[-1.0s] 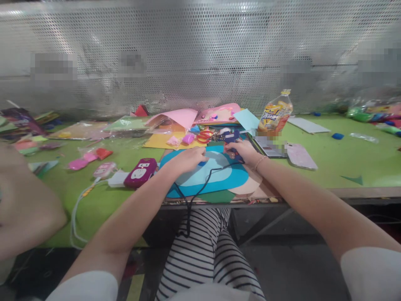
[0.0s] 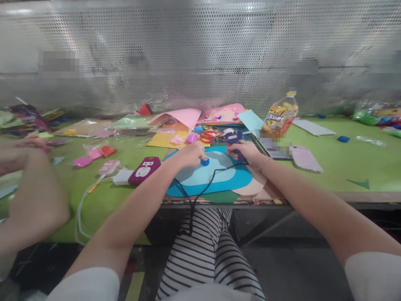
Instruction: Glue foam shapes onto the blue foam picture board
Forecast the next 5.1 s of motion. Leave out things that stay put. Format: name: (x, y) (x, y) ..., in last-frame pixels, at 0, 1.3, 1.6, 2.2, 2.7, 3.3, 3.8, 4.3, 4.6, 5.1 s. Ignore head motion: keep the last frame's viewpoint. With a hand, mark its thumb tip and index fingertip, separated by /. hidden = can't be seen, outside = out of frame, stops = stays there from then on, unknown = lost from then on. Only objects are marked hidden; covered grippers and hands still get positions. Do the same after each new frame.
dark blue glue gun: (237, 146) (241, 132) (180, 115) (149, 143) stops
pink sculpting tool: hidden hidden hidden hidden hidden hidden hidden (231, 146) (230, 145) (236, 138)
left hand: (197, 157)/(206, 161) (244, 147)/(244, 154) (176, 125)/(180, 135) (153, 144)/(147, 151) (192, 156)/(190, 152) (208, 169)/(201, 155) (209, 167)/(206, 153) (212, 162)/(214, 158) (211, 165)/(214, 162) (209, 163)/(213, 160)
right hand: (228, 148)/(230, 152) (247, 126)/(222, 141) (222, 166)/(216, 159) (225, 169)/(217, 159) (235, 147)/(232, 147) (242, 148)/(238, 147) (243, 150)/(240, 150) (240, 149)/(238, 149) (239, 146)/(234, 147) (233, 143)/(234, 144)

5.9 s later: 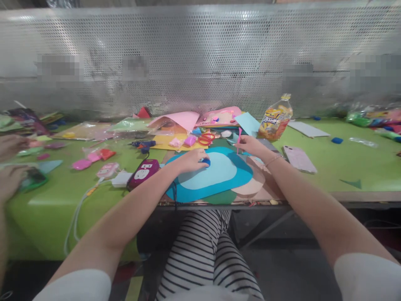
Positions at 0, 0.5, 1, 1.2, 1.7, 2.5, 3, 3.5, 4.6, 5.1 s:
pink sculpting tool: (239, 140) (247, 142) (247, 148) (242, 135) (219, 144) (232, 146) (231, 147) (230, 152) (230, 156) (230, 155)
small teal scrap: hidden hidden hidden (241, 146) (218, 156) (211, 153) (210, 153) (211, 155) hidden hidden
left hand: (209, 166)/(210, 162) (207, 165)/(210, 162) (208, 165)/(210, 162) (208, 164)/(211, 157) (216, 155)/(215, 155) (210, 151)/(204, 149) (208, 147)/(209, 148) (211, 153)/(209, 150) stops
right hand: (233, 145)/(237, 147) (251, 144)/(250, 147) (246, 151)/(249, 154) (237, 142)/(241, 144) (214, 148)/(221, 155) (219, 149)/(220, 148) (217, 150)/(217, 151) (215, 155)/(215, 155) (212, 155)/(216, 157) (213, 154)/(217, 162)

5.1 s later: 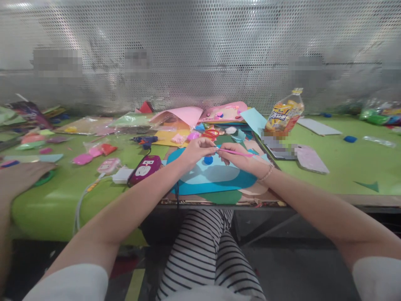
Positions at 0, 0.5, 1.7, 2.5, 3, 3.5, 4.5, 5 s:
pink sculpting tool: (236, 153) (235, 153) (230, 149) (227, 151) (226, 150) (226, 150) (244, 141) (251, 134)
left hand: (219, 150)/(214, 148) (219, 151)/(214, 149) (209, 160)/(210, 155) (208, 163)/(211, 160) (209, 163)/(211, 160) (209, 163)/(212, 161) stops
right hand: (217, 152)/(222, 159) (216, 153)/(221, 158) (217, 159)/(218, 159) (215, 161)/(216, 162) (216, 160)/(216, 161) (216, 160)/(216, 160) (237, 150)/(236, 148) (244, 137)/(246, 139)

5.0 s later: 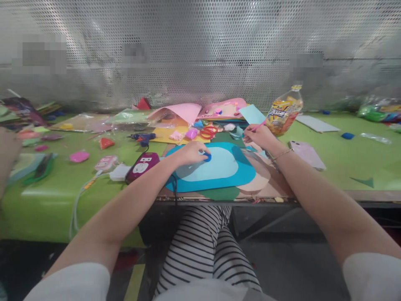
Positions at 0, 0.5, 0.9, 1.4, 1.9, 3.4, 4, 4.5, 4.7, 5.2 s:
pink sculpting tool: (250, 131) (246, 137) (243, 141) hidden hidden hidden hidden hidden hidden hidden
small bag of peach clay: (229, 127) (229, 127) (229, 127) (229, 127) hidden (210, 138) (205, 140) (205, 142) (205, 142) (207, 135)
left hand: (206, 157)/(211, 155) (201, 153)/(210, 157) (202, 158)/(211, 160) (211, 163)/(213, 160) (212, 164)/(212, 162) (208, 140)/(200, 144) (206, 136)/(197, 148) (207, 138)/(197, 147) (207, 141)/(199, 149) (204, 136)/(200, 132)

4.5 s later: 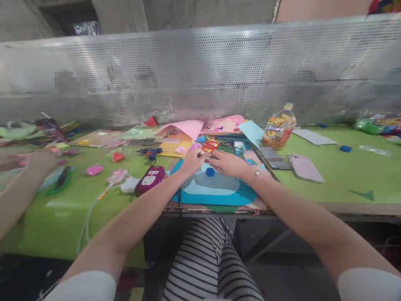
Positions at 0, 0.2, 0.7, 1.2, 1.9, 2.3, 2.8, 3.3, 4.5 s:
left hand: (209, 153)/(200, 161) (209, 155)/(202, 162) (207, 151)/(203, 147) (205, 151)/(202, 151) (206, 152)/(205, 150) (207, 149)/(207, 152) (209, 152)/(203, 154) stops
right hand: (213, 166)/(206, 164) (216, 165)/(208, 165) (221, 155)/(218, 157) (221, 152)/(217, 152) (216, 154)/(215, 157) (218, 152)/(221, 160) (215, 156)/(210, 153) (218, 159)/(209, 150) (215, 159)/(209, 159)

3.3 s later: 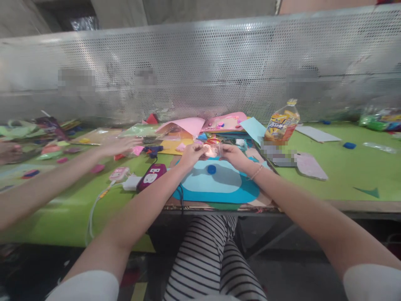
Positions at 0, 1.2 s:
right hand: (220, 156)/(211, 148) (217, 156)/(211, 157)

